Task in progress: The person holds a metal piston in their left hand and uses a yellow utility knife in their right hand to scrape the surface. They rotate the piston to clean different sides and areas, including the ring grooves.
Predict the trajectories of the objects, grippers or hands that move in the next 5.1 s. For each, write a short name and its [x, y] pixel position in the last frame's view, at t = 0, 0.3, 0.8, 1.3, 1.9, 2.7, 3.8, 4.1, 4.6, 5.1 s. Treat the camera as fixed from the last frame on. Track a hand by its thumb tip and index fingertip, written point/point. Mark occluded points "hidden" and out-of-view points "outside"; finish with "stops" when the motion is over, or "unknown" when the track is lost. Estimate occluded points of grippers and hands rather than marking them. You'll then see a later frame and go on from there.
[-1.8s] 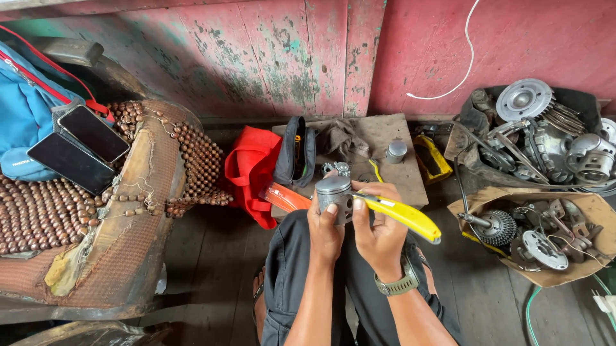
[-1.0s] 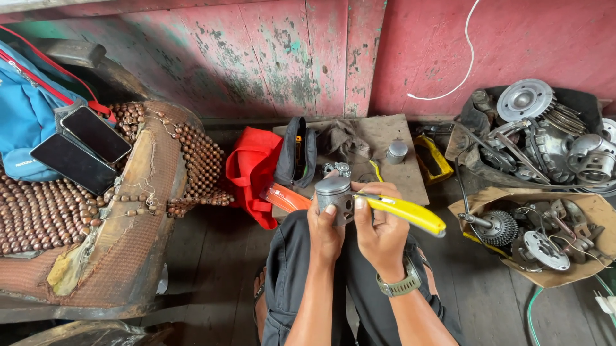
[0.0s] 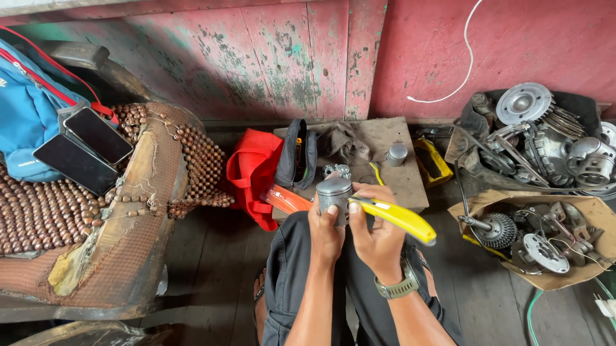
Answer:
yellow utility knife: [394, 216] [394, 215] [399, 214] [398, 215] [399, 212] [398, 212] [402, 209] [409, 205] [407, 205] [406, 208]
right hand: [351, 202]/[359, 196] [351, 203]/[359, 197] [354, 201]/[361, 194] [354, 202]/[360, 194] [354, 201]/[360, 191] [354, 200]/[360, 190] [360, 199]/[363, 192] stops

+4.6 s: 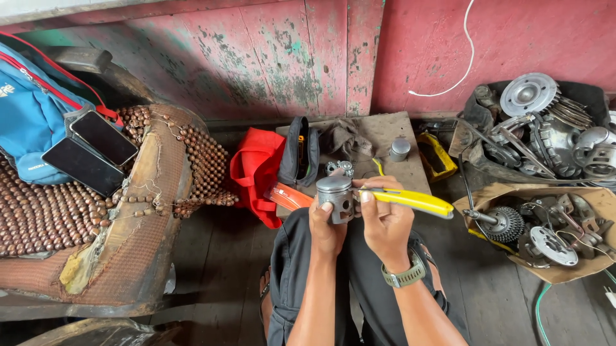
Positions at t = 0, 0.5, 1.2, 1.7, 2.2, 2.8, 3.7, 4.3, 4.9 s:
gray metal piston: [335, 197] [338, 198] [344, 208] [349, 226] [352, 233] [348, 234] [344, 233] [339, 221] [335, 219]
yellow utility knife: [405, 199] [404, 203] [433, 219] [449, 235] [465, 250] [473, 238] [447, 251] [420, 233] [398, 221]
left hand: [325, 200]/[340, 172] [333, 206]/[338, 167] [337, 218]/[343, 176] [346, 242]/[349, 191] [351, 253]/[348, 195] [346, 253]/[348, 196] [340, 250]/[342, 196] [346, 235]/[335, 192] [344, 230]/[329, 191]
right hand: [364, 194]/[364, 190] [361, 195]/[362, 193] [381, 210]/[379, 203] [386, 228]/[389, 218] [393, 239]/[399, 227] [404, 238]/[401, 223] [379, 241]/[387, 224] [365, 232]/[368, 217] [351, 220]/[354, 214]

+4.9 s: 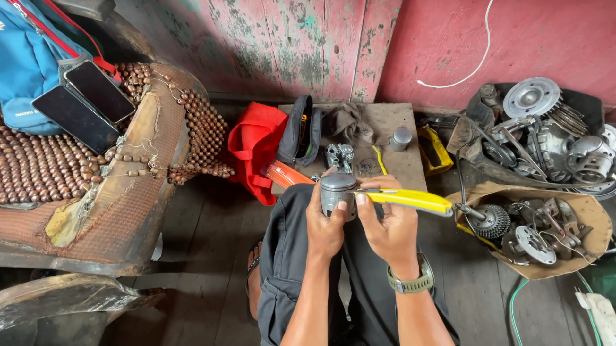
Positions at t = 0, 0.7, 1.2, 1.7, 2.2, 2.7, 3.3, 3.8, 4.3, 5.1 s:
gray metal piston: [339, 195] [341, 197] [341, 199] [346, 199] [357, 220] [361, 224] [346, 226] [342, 222] [354, 217] [352, 215]
yellow utility knife: [404, 199] [411, 205] [419, 216] [427, 226] [481, 240] [475, 244] [449, 232] [437, 226] [446, 226] [438, 228]
left hand: [347, 206]/[335, 168] [352, 209]/[336, 170] [356, 214]/[334, 170] [360, 217]/[338, 172] [361, 236]/[357, 183] [355, 236]/[359, 190] [339, 237]/[346, 195] [338, 235]/[338, 197] [356, 230]/[347, 194] [359, 225]/[338, 189]
right hand: [357, 195]/[361, 189] [366, 198]/[371, 189] [366, 205]/[374, 191] [369, 214]/[377, 198] [416, 227]/[419, 210] [412, 232]/[421, 213] [389, 231]/[401, 218] [379, 226]/[390, 212] [389, 222]/[401, 208] [385, 218]/[391, 207]

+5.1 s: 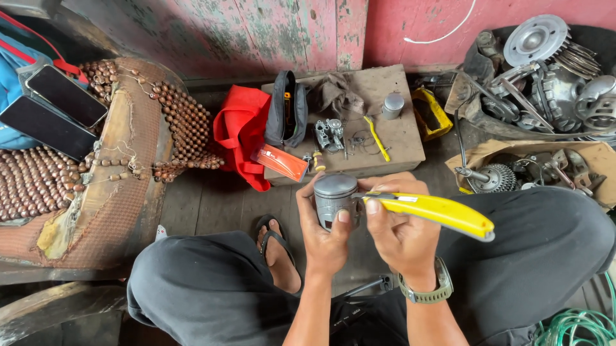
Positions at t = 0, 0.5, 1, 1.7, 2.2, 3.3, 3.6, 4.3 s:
yellow utility knife: [428, 209] [432, 212] [420, 222] [427, 217] [418, 217] [424, 219] [423, 220] [438, 214]
left hand: [344, 213]/[321, 173] [355, 214]/[322, 176] [362, 216]/[322, 179] [360, 215]/[313, 180] [366, 213]/[313, 181] [376, 210]/[319, 180] [375, 211]/[317, 180] [368, 214]/[316, 180]
right hand: [369, 203]/[375, 190] [369, 203]/[376, 190] [361, 211]/[374, 194] [368, 205]/[382, 192] [359, 206]/[368, 194] [357, 206]/[369, 195] [358, 208]/[370, 193] [373, 205]/[378, 192]

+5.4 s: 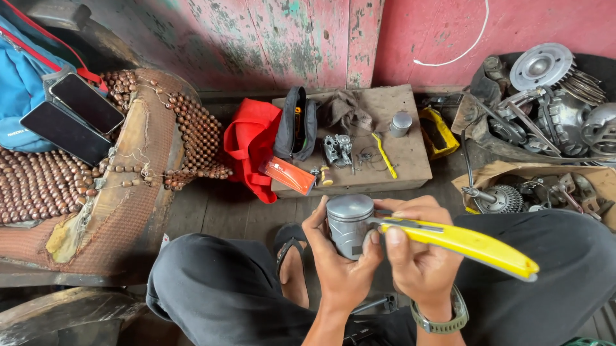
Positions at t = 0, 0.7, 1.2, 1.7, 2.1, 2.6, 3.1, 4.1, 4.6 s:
yellow utility knife: [455, 241] [433, 255] [461, 230] [447, 234] [429, 250] [423, 254] [434, 254] [447, 236] [443, 237]
left hand: [376, 238]/[327, 202] [367, 233]/[329, 197] [355, 230]/[338, 193] [349, 228]/[339, 190] [347, 226]/[339, 191] [348, 229]/[337, 190] [347, 232]/[342, 190] [348, 232]/[349, 190] [349, 230]/[347, 190]
right hand: [389, 228]/[400, 213] [374, 229]/[393, 212] [400, 217]/[408, 205] [385, 220]/[399, 207] [370, 227]/[386, 212] [368, 229]/[382, 213] [371, 230]/[386, 215] [383, 227]/[394, 212] [381, 225]/[391, 211]

